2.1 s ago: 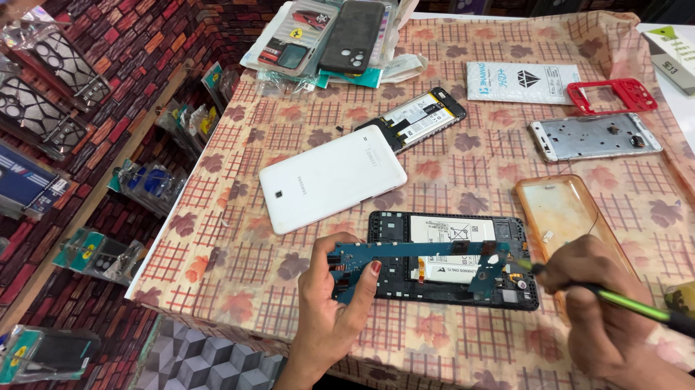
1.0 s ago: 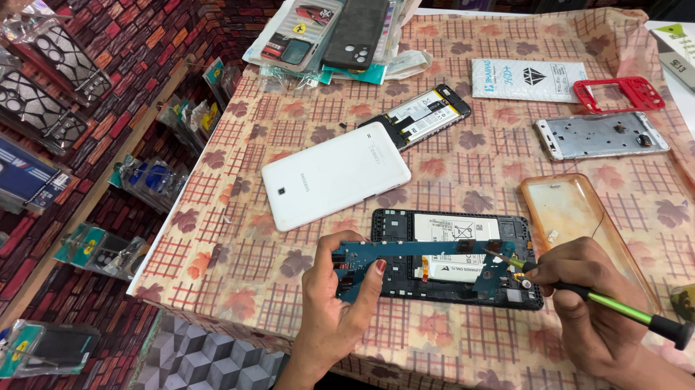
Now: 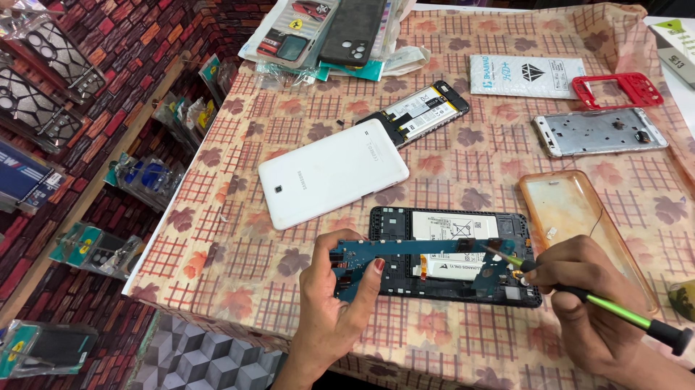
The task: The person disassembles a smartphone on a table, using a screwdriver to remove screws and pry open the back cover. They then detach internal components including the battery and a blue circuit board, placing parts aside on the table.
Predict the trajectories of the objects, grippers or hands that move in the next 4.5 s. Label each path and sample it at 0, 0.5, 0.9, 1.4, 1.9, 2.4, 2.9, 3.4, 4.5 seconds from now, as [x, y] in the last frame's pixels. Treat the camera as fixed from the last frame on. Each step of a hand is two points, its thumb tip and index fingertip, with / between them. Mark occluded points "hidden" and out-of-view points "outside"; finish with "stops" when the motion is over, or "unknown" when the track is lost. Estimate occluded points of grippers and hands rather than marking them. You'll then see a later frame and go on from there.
blue circuit board: [416, 247] [416, 247] [416, 247] [415, 245] [419, 244] [405, 241] [399, 251] stops
green and black screwdriver: [582, 294] [583, 294] [576, 300] [574, 294] [552, 300] [494, 312] [411, 315] [420, 309] [433, 314]
left hand: [379, 263]/[363, 243] [379, 261]/[363, 243] [380, 263]/[364, 244] [380, 261]/[362, 242] [371, 253]/[360, 234] [345, 254]/[383, 229] [318, 254]/[382, 237] [315, 256]/[385, 240] [313, 255]/[379, 239]
right hand: [555, 290]/[542, 272] [555, 287]/[539, 268] [550, 296]/[538, 276] [547, 292]/[532, 274] [527, 305]/[528, 284] [496, 328]/[484, 303] [418, 340]/[404, 315] [436, 324]/[422, 285] [448, 323]/[429, 299]

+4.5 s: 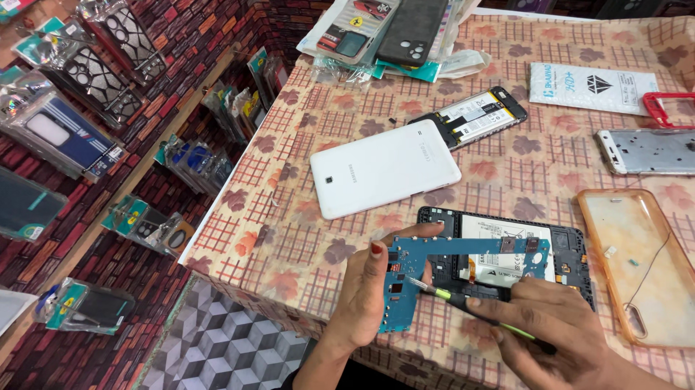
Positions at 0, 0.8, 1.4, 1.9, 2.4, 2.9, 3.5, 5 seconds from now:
blue circuit board: [453, 246] [454, 247] [449, 244] [450, 243] [444, 237] [431, 224] [444, 238] [447, 240]
green and black screwdriver: [483, 314] [469, 336] [470, 334] [472, 327] [468, 327] [455, 326] [461, 324] [461, 326]
left hand: [377, 240]/[434, 234] [378, 239]/[438, 234] [373, 236]/[435, 233] [372, 236]/[432, 232] [367, 233]/[426, 225] [355, 238]/[414, 221] [365, 247]/[430, 236] [365, 247]/[430, 241]
right hand: [497, 325]/[481, 299] [489, 343]/[471, 332] [489, 337]/[473, 331] [487, 333]/[475, 321] [485, 332]/[465, 309] [472, 338]/[447, 300] [475, 336]/[456, 302] [478, 351]/[449, 321]

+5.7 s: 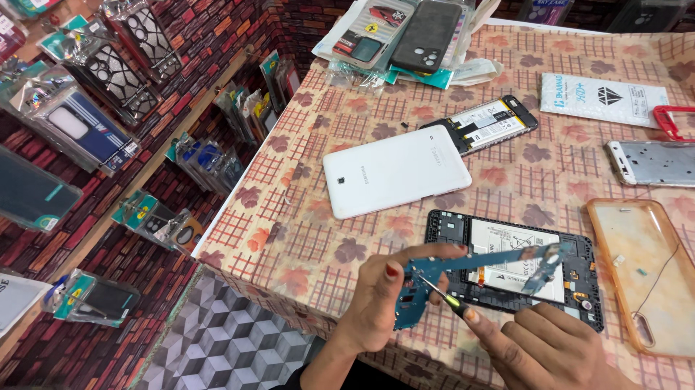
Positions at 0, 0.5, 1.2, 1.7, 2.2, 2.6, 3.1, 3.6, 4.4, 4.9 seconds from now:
blue circuit board: [469, 262] [472, 262] [485, 269] [486, 281] [468, 255] [391, 220] [375, 221] [369, 224] [370, 238] [360, 240]
green and black screwdriver: [469, 316] [471, 316] [470, 310] [479, 320] [501, 284] [527, 295] [521, 300] [512, 295] [492, 309] [493, 306]
left hand: [393, 260]/[452, 255] [394, 276]/[454, 260] [399, 257]/[459, 261] [389, 245]/[453, 266] [411, 274]/[459, 243] [435, 291]/[437, 256] [422, 275]/[420, 254] [436, 283]/[427, 264] [425, 302]/[416, 296] [416, 294]/[417, 282]
right hand: [492, 330]/[475, 307] [487, 336]/[474, 290] [479, 332]/[477, 288] [495, 337]/[492, 323] [510, 299]/[497, 256] [530, 298]/[521, 270] [533, 306]/[526, 271] [525, 305]/[517, 269] [495, 326]/[490, 287] [499, 323]/[489, 283]

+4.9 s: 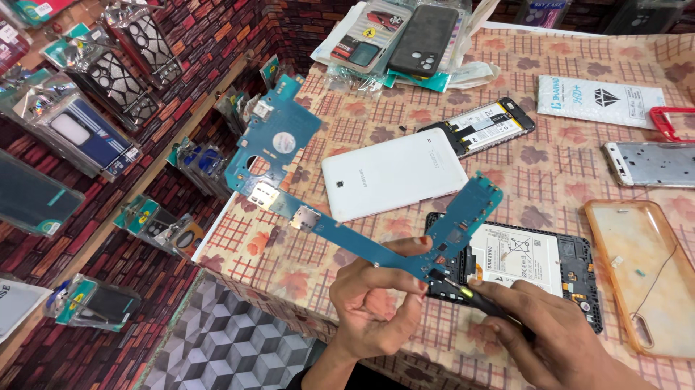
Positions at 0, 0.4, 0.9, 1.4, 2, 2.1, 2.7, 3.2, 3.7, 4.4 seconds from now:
blue circuit board: [357, 244] [378, 244] [392, 227] [448, 210] [455, 205] [457, 207] [452, 208] [452, 213] [460, 250] [475, 279]
green and black screwdriver: [491, 308] [503, 312] [497, 311] [486, 312] [492, 304] [491, 305] [494, 304] [499, 301] [504, 287] [493, 303]
left hand: [414, 297]/[415, 285] [419, 291]/[433, 281] [416, 290]/[438, 266] [433, 286]/[432, 239] [432, 280]/[406, 221] [431, 279]/[405, 222] [430, 271]/[398, 220] [424, 267]/[393, 211] [416, 255]/[419, 242] [439, 296]/[432, 276]
right hand: [498, 325]/[487, 285] [508, 322]/[510, 293] [499, 325]/[496, 286] [492, 326]/[486, 292] [501, 318]/[499, 289] [501, 319]/[499, 290] [501, 318]/[501, 285] [507, 316]/[508, 286] [528, 317]/[513, 295] [510, 310]/[508, 281]

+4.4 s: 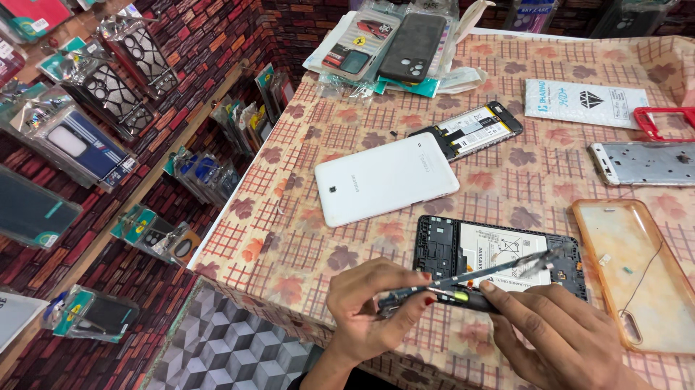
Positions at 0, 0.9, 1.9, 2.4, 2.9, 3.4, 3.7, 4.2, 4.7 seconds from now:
blue circuit board: [462, 278] [491, 276] [514, 291] [500, 282] [502, 284] [487, 272] [483, 270] [484, 261] [489, 266]
green and black screwdriver: [482, 302] [466, 329] [472, 339] [466, 334] [466, 335] [463, 326] stops
left hand: [427, 296]/[421, 277] [449, 319]/[454, 290] [467, 331]/[477, 304] [452, 317]/[459, 290] [453, 312]/[460, 286] [445, 299]/[453, 273] [439, 296]/[448, 268] [438, 280]/[447, 251] [446, 294]/[456, 267]
right hand: [500, 309]/[495, 280] [473, 353]/[471, 317] [478, 351]/[471, 319] [471, 358]/[464, 325] [466, 365]/[468, 321] [471, 352]/[459, 312] [468, 355]/[452, 322] [462, 355]/[460, 321] [466, 356]/[454, 310]

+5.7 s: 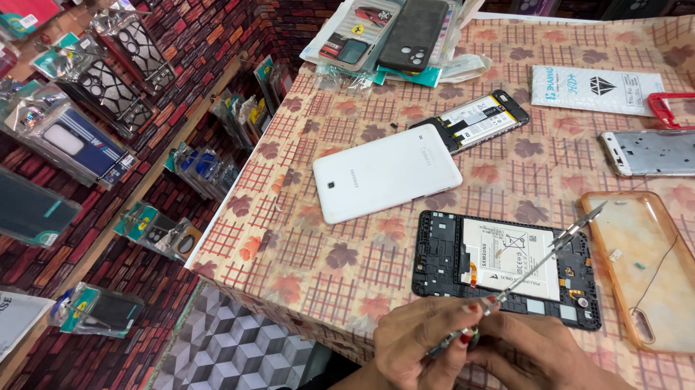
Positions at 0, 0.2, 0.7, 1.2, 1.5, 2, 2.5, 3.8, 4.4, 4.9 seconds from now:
blue circuit board: [513, 286] [508, 287] [506, 284] [509, 286] [508, 286] [519, 290] [518, 295] [546, 325] [572, 346] [571, 347]
left hand: [459, 336]/[471, 308] [453, 327]/[464, 298] [449, 323]/[459, 296] [452, 324]/[462, 297] [452, 323]/[462, 296] [461, 331]/[467, 309] [474, 353]/[474, 327] [477, 374]/[471, 352] [474, 383]/[480, 368] [474, 383]/[477, 368]
right hand: [477, 360]/[473, 323] [469, 362]/[468, 325] [469, 361]/[464, 323] [468, 362]/[466, 328] [467, 361]/[468, 328] [473, 361]/[469, 328] [480, 356]/[478, 337] [487, 360]/[477, 344] [488, 360]/[473, 339] [483, 361]/[480, 346]

